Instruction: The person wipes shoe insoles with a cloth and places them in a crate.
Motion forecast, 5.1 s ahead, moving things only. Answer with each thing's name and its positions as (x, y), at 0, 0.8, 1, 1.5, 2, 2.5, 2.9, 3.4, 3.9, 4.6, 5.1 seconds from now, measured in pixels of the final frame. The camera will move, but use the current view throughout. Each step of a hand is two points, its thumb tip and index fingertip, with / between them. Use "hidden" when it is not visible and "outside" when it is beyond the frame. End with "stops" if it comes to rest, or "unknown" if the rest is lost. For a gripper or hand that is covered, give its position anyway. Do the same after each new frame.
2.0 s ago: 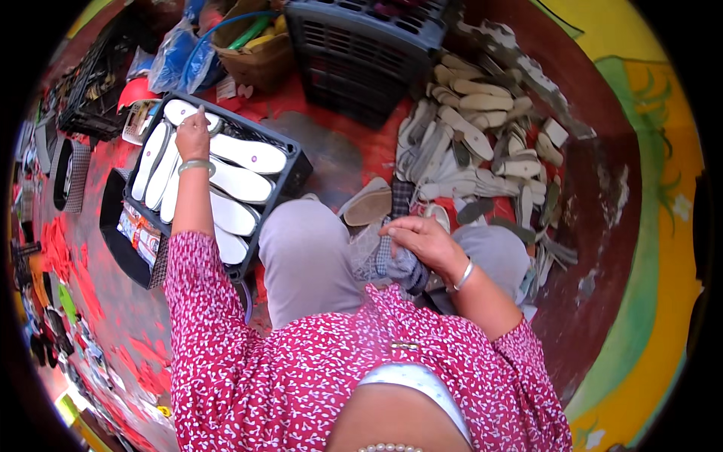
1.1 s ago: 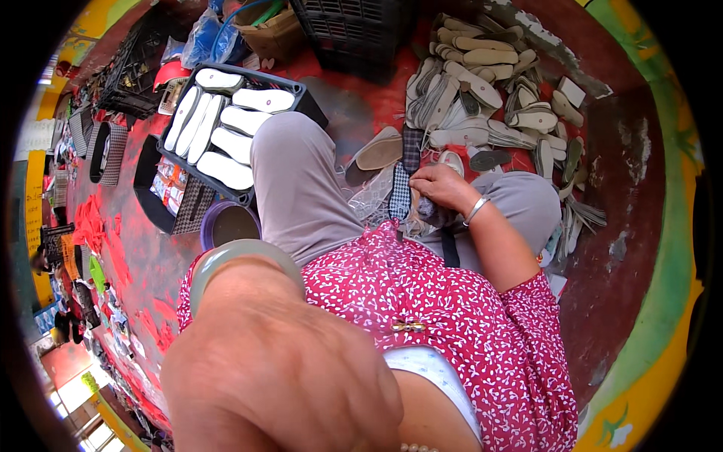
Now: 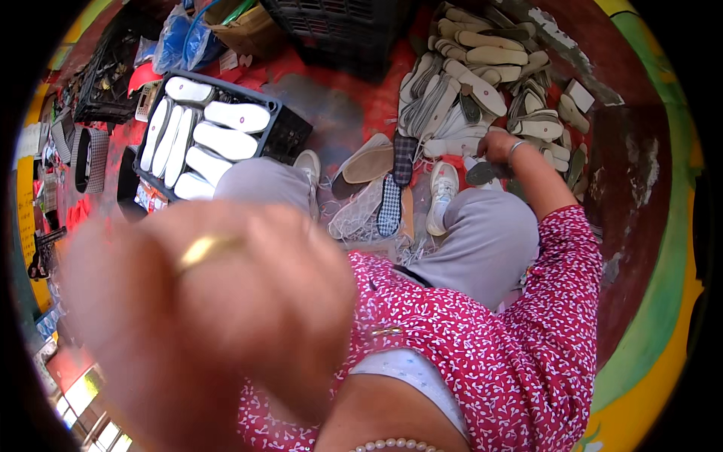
stack of white insoles: (454, 145) hidden hidden hidden (507, 118) (527, 181) (427, 241) (471, 231) (519, 255) (382, 257) (342, 228)
paper barcode tag: hidden hidden hidden hidden (494, 87) (452, 161) (315, 251) (265, 237) (318, 116) (284, 174) (266, 211)
left hand: (187, 422)/(196, 390) (397, 91)/(404, 89) (403, 96)/(408, 95) (404, 82)/(407, 84) (393, 76)/(394, 82) (383, 149)/(406, 152) (338, 204)/(359, 206) (263, 174)/(296, 167) (315, 64)/(342, 79) (322, 198)/(339, 154) (274, 211)/(277, 195)
right hand: (490, 158)/(481, 157) (450, 139)/(446, 128) (454, 146)/(453, 141) (478, 146)/(476, 142) (528, 129)/(525, 107) (549, 189)/(549, 164) (461, 241)/(422, 239) (491, 232)/(480, 222) (529, 259)/(536, 249) (399, 257)/(391, 229) (430, 248)/(437, 198)

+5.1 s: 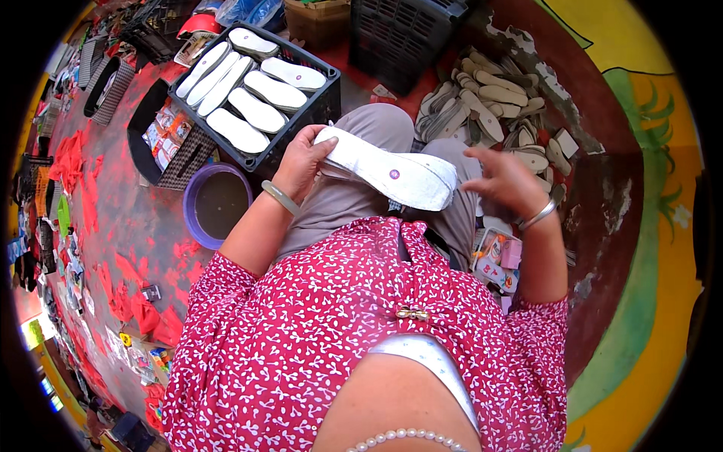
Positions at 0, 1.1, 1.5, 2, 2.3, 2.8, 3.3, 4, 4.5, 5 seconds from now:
gray cloth: hidden (473, 204) hidden hidden hidden (487, 204) (494, 216) (482, 221) (492, 223) (502, 206)
stack of white insoles: (386, 169) (393, 184) (389, 185) (388, 182) (395, 181) (398, 182) (429, 167) (423, 181) (430, 173) (421, 167)
white binding strip: hidden (375, 173) (377, 180) (373, 175) (378, 176) (393, 158) (409, 139) (399, 132) (408, 136) (392, 143)
left hand: (333, 138)/(334, 130) (358, 195)/(368, 154) (378, 199)/(378, 153) (348, 174)/(360, 159) (373, 182)/(374, 164) (363, 182)/(372, 169) (374, 158)/(367, 89) (375, 145)/(390, 110) (383, 148)/(399, 102) (379, 146)/(394, 121)
right hand: (466, 186)/(470, 155) (428, 196)/(423, 172) (421, 197)/(428, 188) (427, 193)/(432, 192) (432, 189)/(435, 187) (425, 192)/(429, 187) (451, 190)/(455, 182) (441, 198)/(433, 196) (454, 200)/(470, 187) (451, 193)/(465, 184)

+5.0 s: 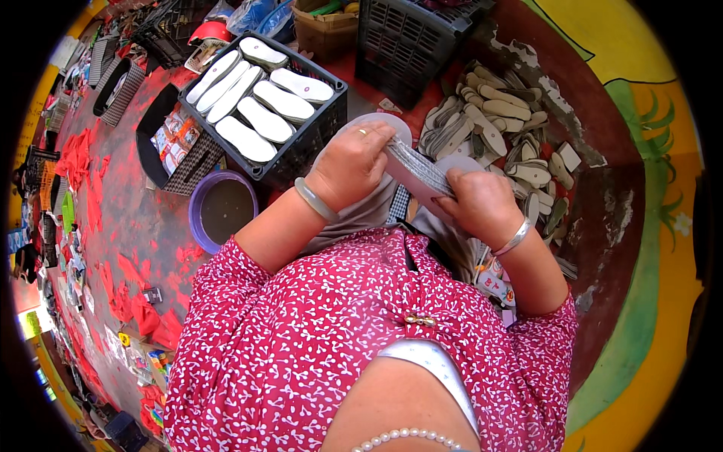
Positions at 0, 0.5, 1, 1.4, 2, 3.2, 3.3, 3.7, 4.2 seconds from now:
gray cloth: (495, 212) (503, 197) (501, 203) (490, 219) (503, 236) (506, 253) stops
stack of white insoles: (418, 173) (423, 169) (419, 174) (445, 158) (491, 178) (503, 203) stops
white binding strip: (390, 149) (377, 155) (365, 160) (417, 84) (495, 97) (443, 72) (432, 89) hidden hidden
left hand: (378, 152)/(393, 128) (384, 168)/(386, 153) (361, 155)/(369, 148) (393, 92)/(415, 104) (446, 72)/(449, 65) (443, 86)/(444, 89) (422, 85)/(423, 77) (441, 82)/(436, 78) (451, 60)/(458, 77)
right hand: (446, 198)/(460, 190) (454, 182)/(456, 173) (452, 191)/(453, 179) (464, 182)/(467, 176) (497, 205)/(479, 191) (502, 221)/(483, 186) (500, 217)/(482, 183) stops

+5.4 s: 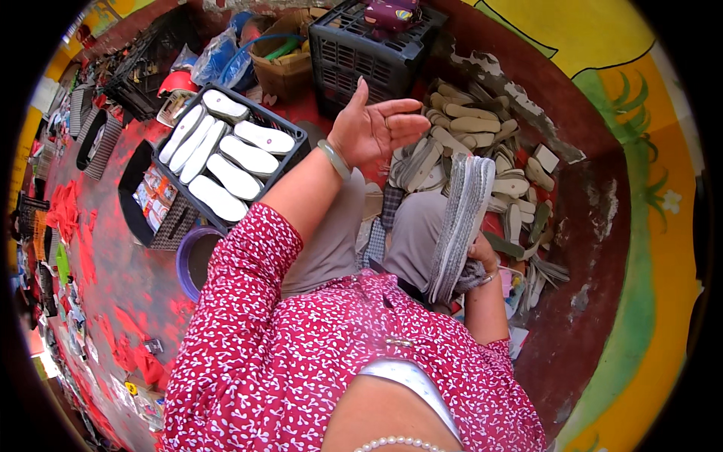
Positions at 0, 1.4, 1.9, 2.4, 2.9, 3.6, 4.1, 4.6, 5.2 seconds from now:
gray cloth: (471, 275) (506, 248) (491, 240) (482, 233) (424, 223) (422, 215) hidden hidden hidden
stack of white insoles: (461, 228) (390, 241) (405, 218) (388, 174) (386, 178) (382, 185) (339, 164) (341, 161) (356, 154)
smaller stack of white insoles: hidden hidden (403, 258) (403, 258) (403, 258) (403, 258) (381, 236) (379, 238) (386, 240)
left hand: (362, 80)/(418, 102) (368, 247)/(390, 220) (371, 234)/(394, 195) (361, 203)/(386, 167) (370, 202)/(389, 175) (391, 216)/(402, 193) (335, 164)/(357, 170) (340, 161)/(363, 167) (355, 171)/(371, 168)
right hand: (469, 249)/(444, 223) (507, 202)/(493, 205) (511, 198)/(496, 198) (493, 190)/(478, 187) (425, 187)/(417, 196) (429, 165)/(416, 170) (430, 267)/(431, 233) (441, 248)/(434, 232) (464, 222)/(463, 216)

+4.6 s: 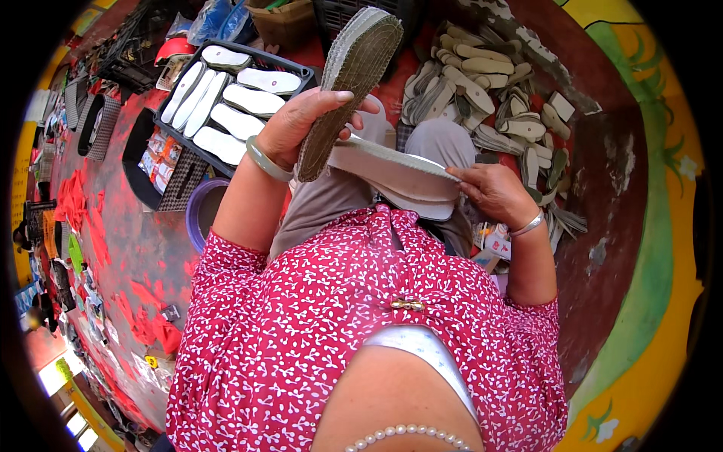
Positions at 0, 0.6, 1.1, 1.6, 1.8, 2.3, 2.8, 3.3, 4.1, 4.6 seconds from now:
gray cloth: hidden hidden (496, 175) (478, 217) (502, 175) (481, 150) (481, 140) (485, 133) (484, 140) (478, 147)
stack of white insoles: (345, 90) (362, 84) (416, 126) (390, 103) (405, 120) (415, 124) (418, 122) (423, 117) (421, 123) (420, 124)
smaller stack of white insoles: (393, 175) (401, 174) (415, 191) stops
left hand: (343, 90)/(370, 97) (360, 99)/(380, 98) (395, 156)/(401, 154) (366, 132)/(399, 129) (382, 149)/(413, 147) (406, 158)/(428, 144) (412, 159)/(435, 125) (414, 143)/(432, 112) (430, 152)/(448, 142) (431, 153)/(446, 145)
right hand: (462, 188)/(454, 170) (487, 158)/(485, 152) (490, 136)/(488, 124) (462, 192)/(454, 181) (498, 132)/(495, 103) (486, 102)/(488, 73) (491, 91)/(493, 76) (500, 91)/(505, 82) (496, 88)/(499, 62) (489, 94)/(486, 68)

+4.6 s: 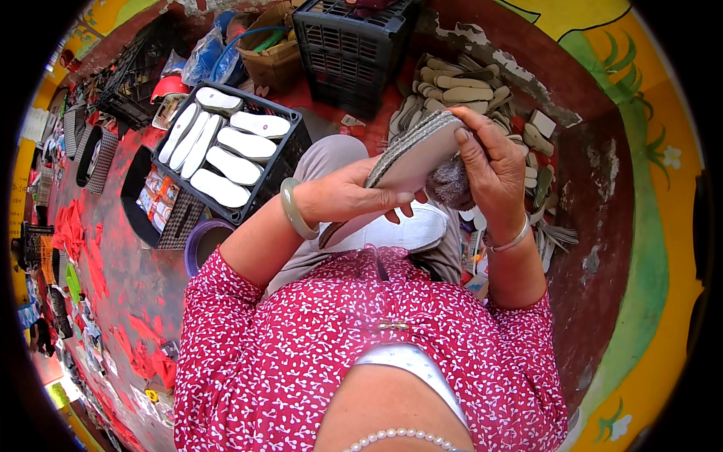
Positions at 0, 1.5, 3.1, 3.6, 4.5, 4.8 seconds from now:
gray cloth: (451, 185) (479, 210) (462, 219) (454, 216) (428, 222) (416, 223)
stack of white insoles: (398, 169) (409, 146) (391, 134) (394, 135) (367, 123) (363, 122)
left hand: (408, 195)/(424, 185) (319, 98)/(361, 106) (293, 91)/(344, 78) (312, 100)/(350, 89) (349, 104)/(371, 96) (340, 97)/(364, 94)
right hand: (458, 135)/(453, 110) (492, 153)/(479, 150) (470, 163)/(457, 161) (474, 153)/(455, 146) (425, 168)/(418, 170) (409, 176)/(402, 180)

